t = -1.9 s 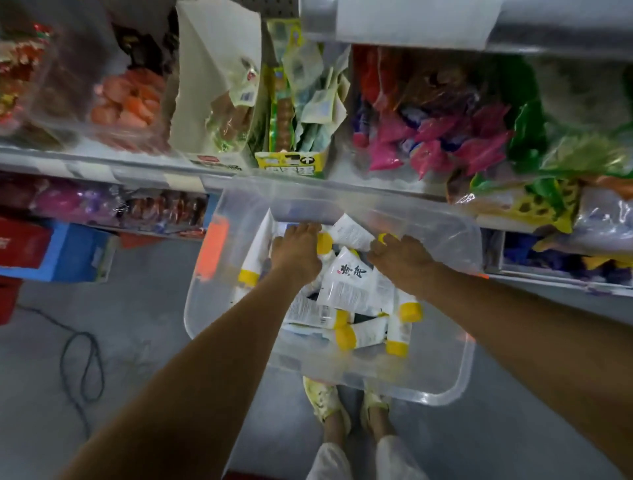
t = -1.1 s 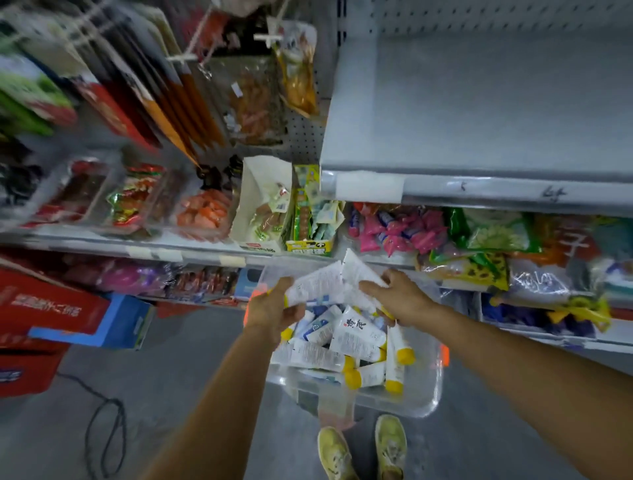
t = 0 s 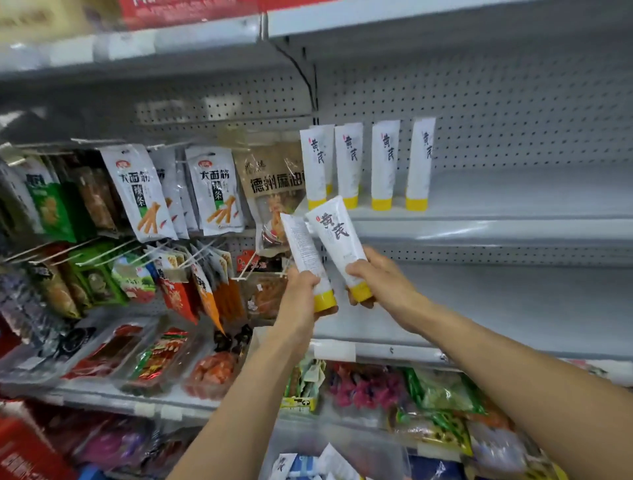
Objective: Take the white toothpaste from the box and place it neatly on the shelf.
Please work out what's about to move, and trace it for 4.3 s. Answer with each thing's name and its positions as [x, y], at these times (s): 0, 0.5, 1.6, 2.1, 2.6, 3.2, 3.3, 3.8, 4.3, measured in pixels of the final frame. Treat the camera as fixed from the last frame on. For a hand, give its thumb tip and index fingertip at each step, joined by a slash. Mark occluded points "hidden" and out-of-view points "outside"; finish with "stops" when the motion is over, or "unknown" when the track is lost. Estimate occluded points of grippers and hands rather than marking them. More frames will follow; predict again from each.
white tube with yellow cap: [339, 246] [482, 140] [462, 154] [484, 138] hidden hidden hidden hidden hidden
white tube with yellow cap: [307, 262] [389, 188] [402, 176] [437, 165] [458, 156] [458, 165] [458, 164] [458, 170] [458, 170]
left hand: [314, 277]/[319, 262] [416, 206]/[388, 191] [437, 199]/[399, 182] [479, 204]/[430, 183] [426, 195]/[421, 191] [427, 202]/[423, 199] [427, 203]/[422, 200] [384, 306]/[380, 306] [307, 465]/[309, 467]
right hand: [347, 267]/[343, 265] [463, 168]/[472, 150] [452, 178]/[471, 167] [429, 200]/[426, 183] [449, 176]/[456, 164] [450, 185]/[457, 171] [453, 187]/[466, 165] [402, 313]/[397, 299] [361, 472]/[363, 468]

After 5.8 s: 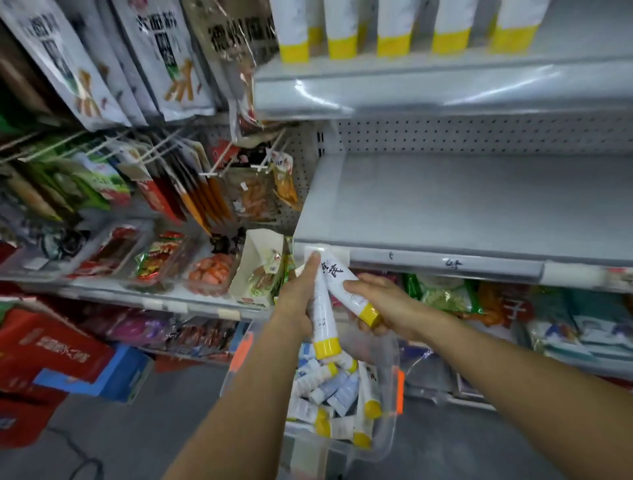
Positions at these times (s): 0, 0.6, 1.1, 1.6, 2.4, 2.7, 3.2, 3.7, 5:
white tube with yellow cap: [346, 287] [439, 121] outside outside outside stops
white tube with yellow cap: [322, 315] [393, 175] [478, 72] [500, 53] [515, 68] [555, 45] outside outside hidden
left hand: [322, 252]/[329, 274] [416, 111]/[390, 120] outside outside outside outside [544, 26]/[550, 15] [506, 48]/[502, 48] [311, 357]/[314, 356]
right hand: [342, 285]/[342, 291] [447, 165]/[437, 143] outside outside [540, 50]/[543, 64] [518, 116]/[520, 93] outside [563, 13]/outside [348, 361]/[349, 355]

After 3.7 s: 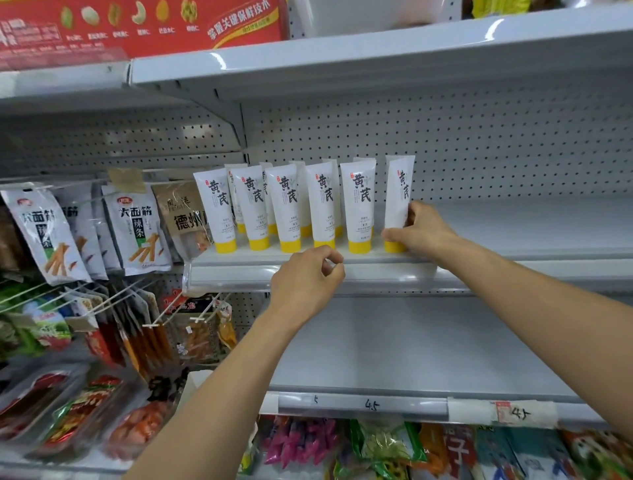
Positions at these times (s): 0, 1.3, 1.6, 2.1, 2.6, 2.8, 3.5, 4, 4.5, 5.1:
white tube with yellow cap: hidden outside outside outside outside outside [398, 377] [487, 232] [452, 199] [438, 195]
white tube with yellow cap: hidden outside outside outside outside outside [339, 390] [391, 278] [395, 229] [392, 224]
left hand: [340, 261]/[343, 258] outside outside outside outside outside [338, 394]/[356, 413] [395, 282]/[391, 287] [410, 240]/[385, 236] [405, 233]/[384, 229]
right hand: [381, 235]/[392, 215] outside outside outside outside outside [395, 371]/[411, 391] [478, 255]/[473, 250] [440, 224]/[448, 204] [429, 219]/[439, 203]

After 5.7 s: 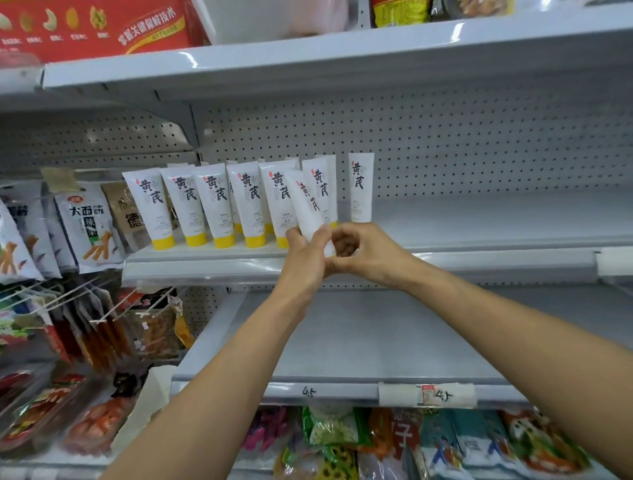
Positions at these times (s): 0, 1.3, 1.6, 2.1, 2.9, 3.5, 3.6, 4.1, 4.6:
white tube with yellow cap: [312, 216] [361, 199] stops
white tube with yellow cap: outside outside outside outside outside outside outside [276, 440] [384, 313]
white tube with yellow cap: hidden hidden hidden hidden hidden hidden outside [232, 467] [323, 336]
left hand: [327, 224]/[311, 219] [324, 249]/[324, 249] [308, 299]/[308, 299] outside outside outside outside outside [321, 348]/[328, 342]
right hand: [315, 268]/[322, 251] [363, 232]/[372, 219] [365, 285]/[360, 272] [238, 472]/[236, 469] outside outside outside [271, 472]/[293, 445] [378, 338]/[388, 323]

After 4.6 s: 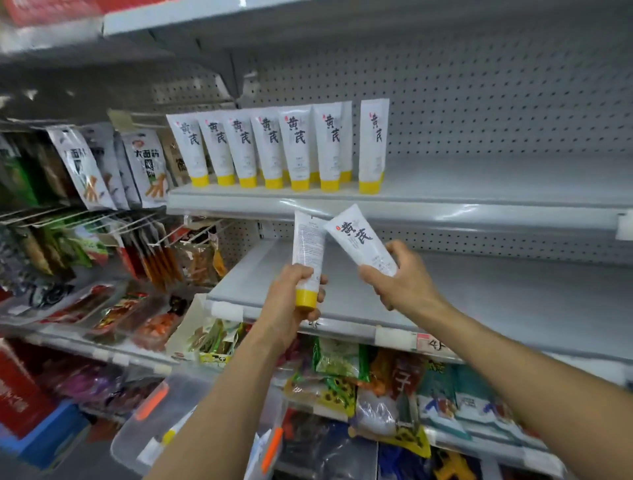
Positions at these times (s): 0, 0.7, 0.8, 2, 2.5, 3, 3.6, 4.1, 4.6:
white tube with yellow cap: [362, 243] [419, 137] [418, 138] [415, 123] hidden hidden hidden hidden hidden
white tube with yellow cap: [309, 258] [337, 163] [340, 163] [367, 157] [413, 137] [414, 147] stops
left hand: [310, 271]/[318, 269] [357, 179]/[328, 154] [361, 178]/[330, 150] [403, 196]/[364, 164] [364, 191]/[357, 178] [360, 193]/[355, 182] [333, 247]/[327, 238] [196, 361]/[192, 358] [177, 452]/[184, 447]
right hand: [359, 268]/[373, 258] [408, 159]/[425, 142] [407, 162]/[424, 144] [357, 189]/[363, 178] [403, 154]/[407, 144] [405, 164]/[407, 153] [388, 225]/[376, 207] [240, 377]/[234, 372] [210, 476]/[210, 465]

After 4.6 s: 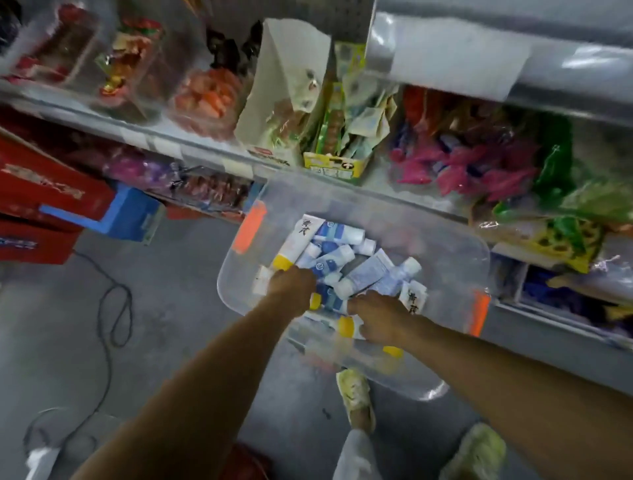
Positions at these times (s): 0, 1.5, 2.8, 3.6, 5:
white tube with yellow cap: [289, 291] outside hidden hidden hidden
left hand: [304, 292]/[308, 283] outside unknown

